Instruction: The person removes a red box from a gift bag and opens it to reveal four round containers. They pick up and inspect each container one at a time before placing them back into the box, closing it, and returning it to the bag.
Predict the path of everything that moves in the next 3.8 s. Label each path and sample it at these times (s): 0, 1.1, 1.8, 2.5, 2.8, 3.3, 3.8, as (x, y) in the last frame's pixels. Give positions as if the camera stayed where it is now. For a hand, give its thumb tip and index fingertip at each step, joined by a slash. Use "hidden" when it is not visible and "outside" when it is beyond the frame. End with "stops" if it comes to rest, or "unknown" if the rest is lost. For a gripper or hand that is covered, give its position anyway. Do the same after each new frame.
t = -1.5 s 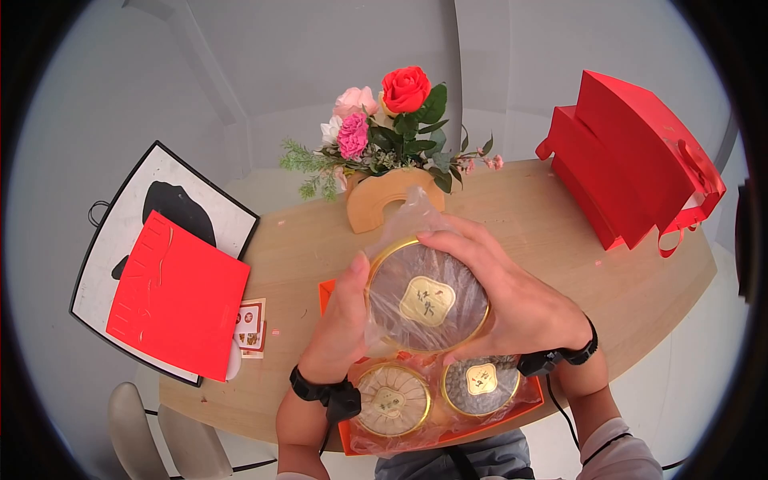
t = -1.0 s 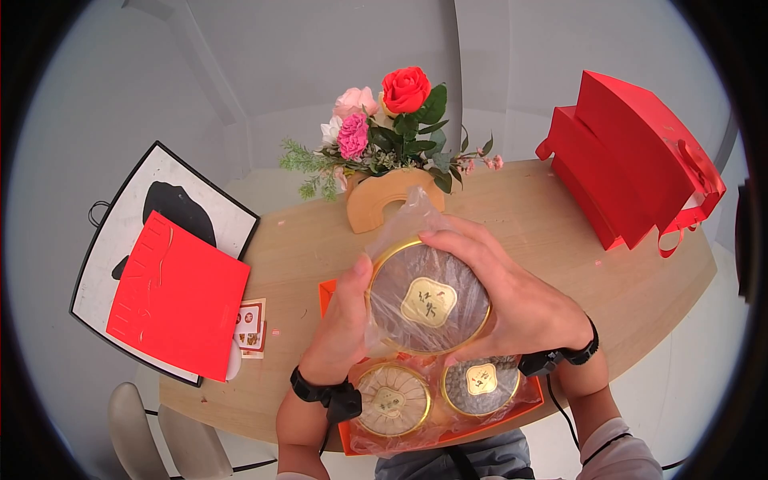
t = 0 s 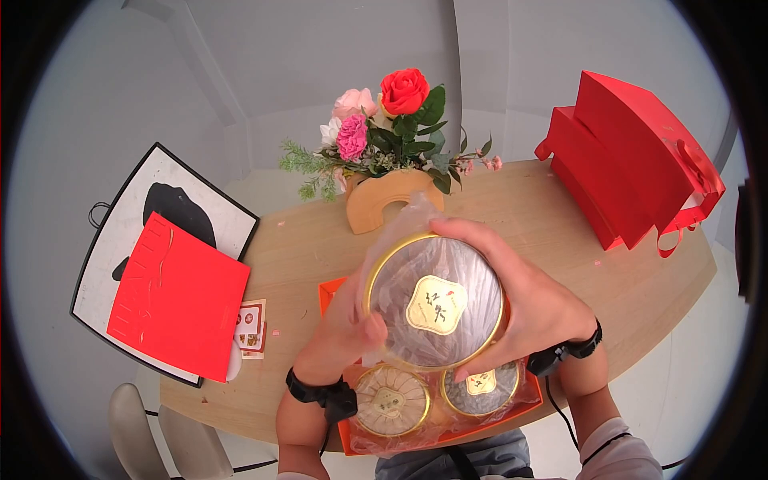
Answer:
round gold-rimmed container of dark red slices: (434, 301) (437, 302) (436, 304) (440, 308) (435, 299) (440, 293) (535, 241)
left hand: (374, 325)/(400, 244) (344, 330)/(381, 218) (356, 319)/(380, 218) (349, 320)/(380, 246) (394, 346)/(393, 225) (414, 282)/(412, 226) (363, 281)/(362, 257)
right hand: (460, 374)/(436, 227) (460, 377)/(449, 217) (457, 378)/(446, 222) unknown

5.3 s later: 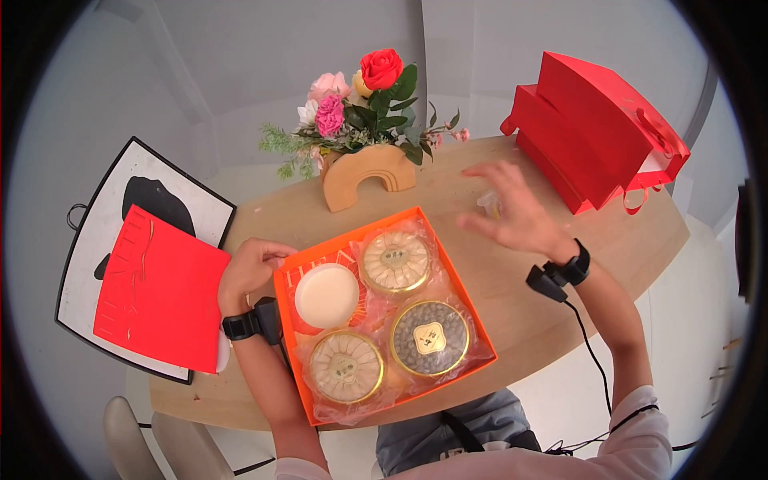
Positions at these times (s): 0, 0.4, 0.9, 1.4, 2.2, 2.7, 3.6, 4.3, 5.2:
round gold-rimmed container of pale slices: (395, 262) (385, 264) (386, 265) (384, 267) (467, 243) (457, 250) (454, 256) (456, 254) (451, 247)
open orange-red gift box: (380, 314) (379, 316) (377, 314) (354, 322) (372, 316) stops
left hand: (277, 262)/(292, 254) (275, 262)/(291, 254) (277, 261)/(293, 251) (269, 262)/(288, 248) (433, 240)/(432, 222) (432, 246)/(434, 233) (434, 257)/(426, 235) (430, 254)/(427, 233) (435, 243)/(432, 230)
right hand: (468, 223)/(472, 173) (387, 299)/(380, 232) (392, 299)/(376, 231) (381, 308)/(372, 232) (465, 270)/(478, 177) (486, 229)/(449, 231) (485, 246)/(461, 253) (502, 220)/(507, 219) (458, 285)/(434, 262)

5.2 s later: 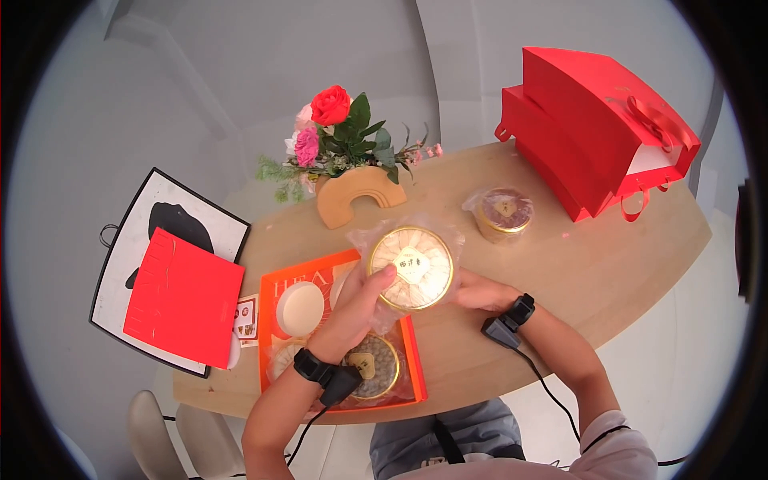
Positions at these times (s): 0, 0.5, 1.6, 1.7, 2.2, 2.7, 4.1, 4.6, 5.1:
round gold-rimmed container of pale slices: (410, 269) (425, 274) stops
left hand: (392, 266)/(400, 251) (411, 277)/(400, 248) (397, 288)/(392, 250) stops
right hand: (433, 303)/(411, 280) (474, 264)/(440, 265) (465, 275)/(443, 273) (465, 274)/(443, 273) (464, 274)/(444, 274) (479, 237)/(451, 236) (466, 275)/(445, 276) (463, 273)/(448, 276) (460, 273)/(448, 277)

